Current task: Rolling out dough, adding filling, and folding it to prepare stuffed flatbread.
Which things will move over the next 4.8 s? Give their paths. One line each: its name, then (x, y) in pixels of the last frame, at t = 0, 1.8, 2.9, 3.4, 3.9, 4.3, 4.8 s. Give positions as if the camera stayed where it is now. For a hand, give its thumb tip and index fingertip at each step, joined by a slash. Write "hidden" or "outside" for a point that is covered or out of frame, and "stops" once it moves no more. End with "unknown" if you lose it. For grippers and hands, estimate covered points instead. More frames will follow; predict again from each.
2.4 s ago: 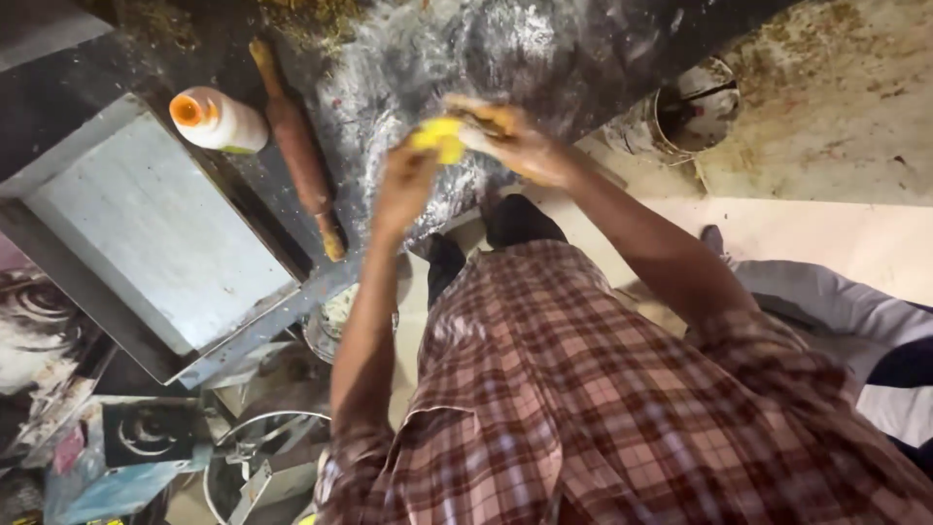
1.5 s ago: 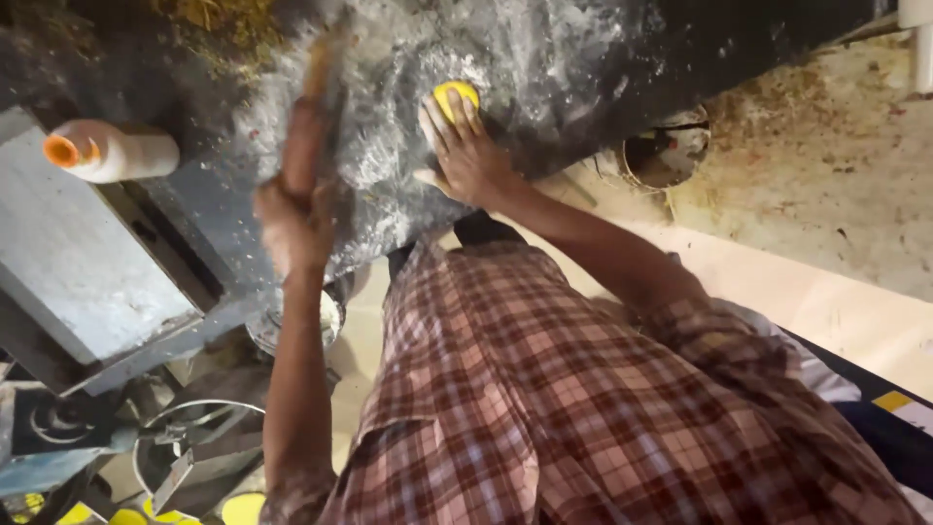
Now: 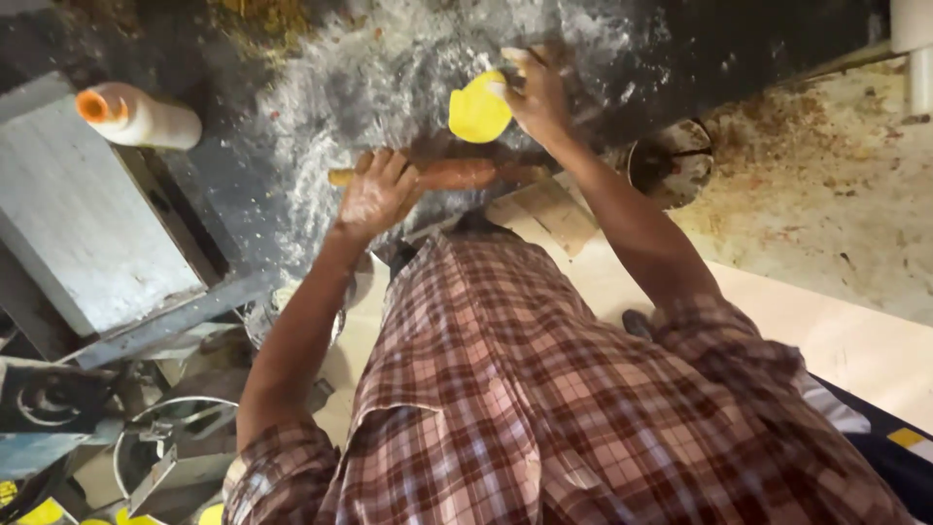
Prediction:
yellow dough piece: (480, 109) (391, 96) (391, 96) (431, 130) (440, 132) stops
wooden rolling pin: (437, 175) (249, 174) (225, 108) (274, 186) stops
portion of brown filling: hidden hidden hidden (434, 113) (437, 129) stops
left hand: (419, 191)/(417, 163) (262, 211)/(221, 203) (270, 160)/(247, 135) (428, 126)/(413, 104) (425, 124)/(427, 113) (422, 134)/(422, 121) (420, 130)/(421, 123)
right hand: (495, 80)/(498, 66) (333, 62)/outside unknown

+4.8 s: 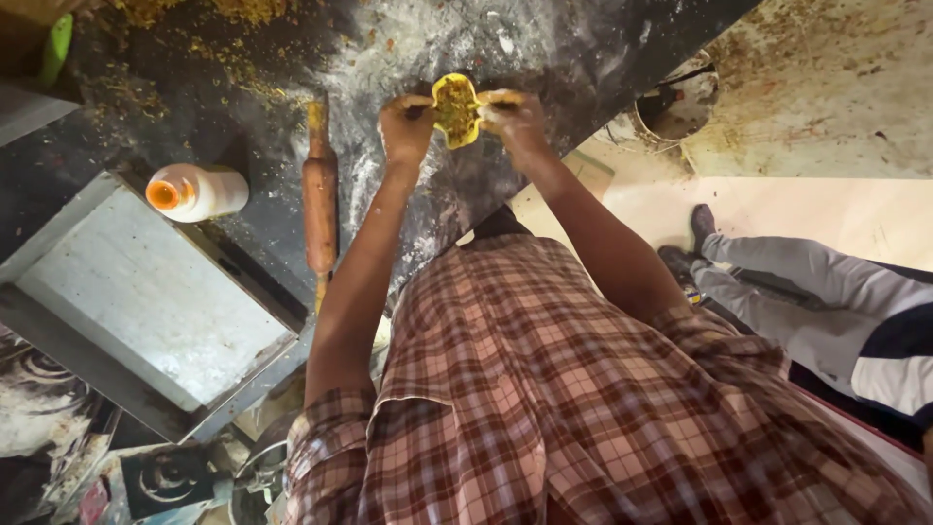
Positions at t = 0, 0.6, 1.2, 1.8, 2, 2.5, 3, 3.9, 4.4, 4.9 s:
yellow dough piece: (455, 111) (450, 109) (443, 106) (437, 101) (430, 100) (435, 101) (435, 104) (442, 102) (455, 100) (459, 108)
portion of brown filling: (455, 109) (449, 105) (439, 93) hidden hidden hidden hidden hidden hidden hidden
left hand: (434, 112)/(434, 104) (438, 107)/(433, 104) (442, 111)/(436, 103) (432, 106)/(430, 99) (422, 106)/(420, 98) (422, 108)/(425, 101) (426, 101)/(423, 98) (425, 99)/(430, 72) (440, 123)/(439, 95) (443, 124)/(442, 87)
right hand: (479, 110)/(479, 101) (459, 108)/(467, 95) (459, 117)/(453, 70) (457, 98)/(417, 70) (427, 68)/(402, 62) (444, 89)/(429, 84) (440, 98)/(433, 75) (438, 84)/(429, 74) (464, 95)/(456, 79) (474, 114)/(463, 98)

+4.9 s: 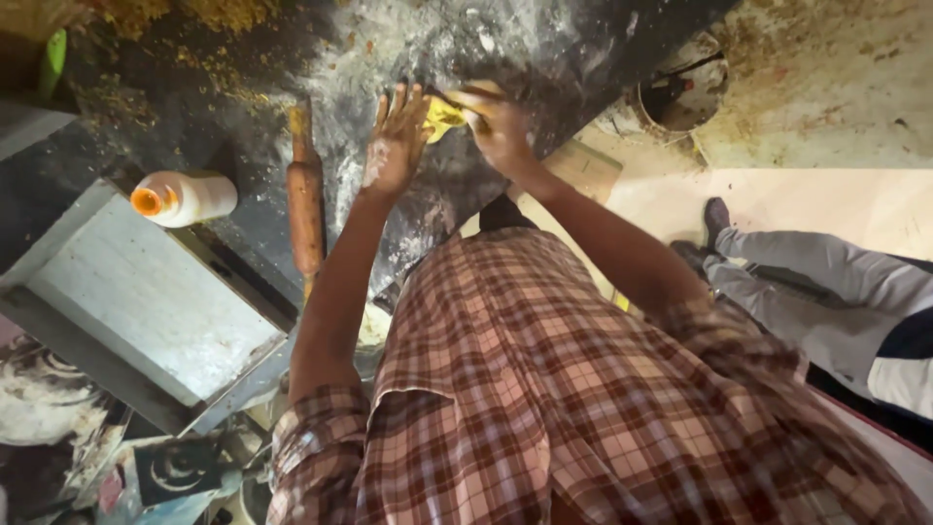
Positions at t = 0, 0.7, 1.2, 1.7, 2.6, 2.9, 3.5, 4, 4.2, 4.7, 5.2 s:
yellow dough piece: (442, 117) (439, 115) (433, 112) (437, 115) (483, 57) (511, 11) (484, 21) (457, 41) (466, 43) (451, 47) (464, 64)
left hand: (430, 130)/(428, 93) (426, 130)/(434, 91) (429, 123)/(418, 86) (429, 131)/(403, 90) (453, 62)/(468, 48) (483, 14)/outside (417, 6)/outside (423, 73)/(426, 45) (403, 81)/(415, 47) (415, 92)/(411, 63) (417, 91)/(431, 65)
right hand: (460, 120)/(447, 105) (441, 113)/(441, 103) (441, 114)/(441, 102) (438, 117)/(434, 111) (494, 73)/(494, 49) outside outside (446, 5)/outside outside outside (462, 70)/(461, 27)

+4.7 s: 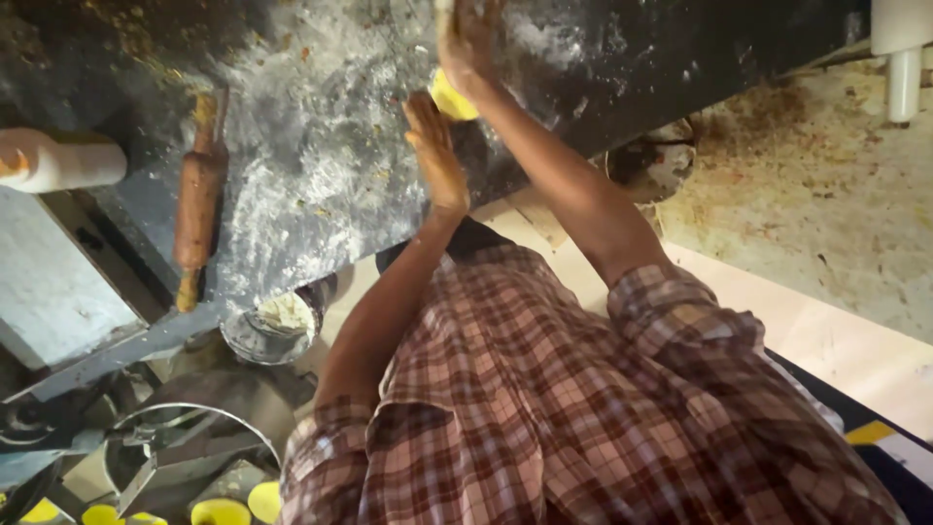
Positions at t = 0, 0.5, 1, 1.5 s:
yellow dough piece: (453, 95) (461, 113) (370, 288) outside
left hand: (409, 129)/(409, 97) (411, 128)/(429, 104) (363, 300)/(350, 280) outside
right hand: (425, 30)/outside (458, 117)/(467, 77) (402, 238)/(380, 192) (374, 318)/(347, 303)

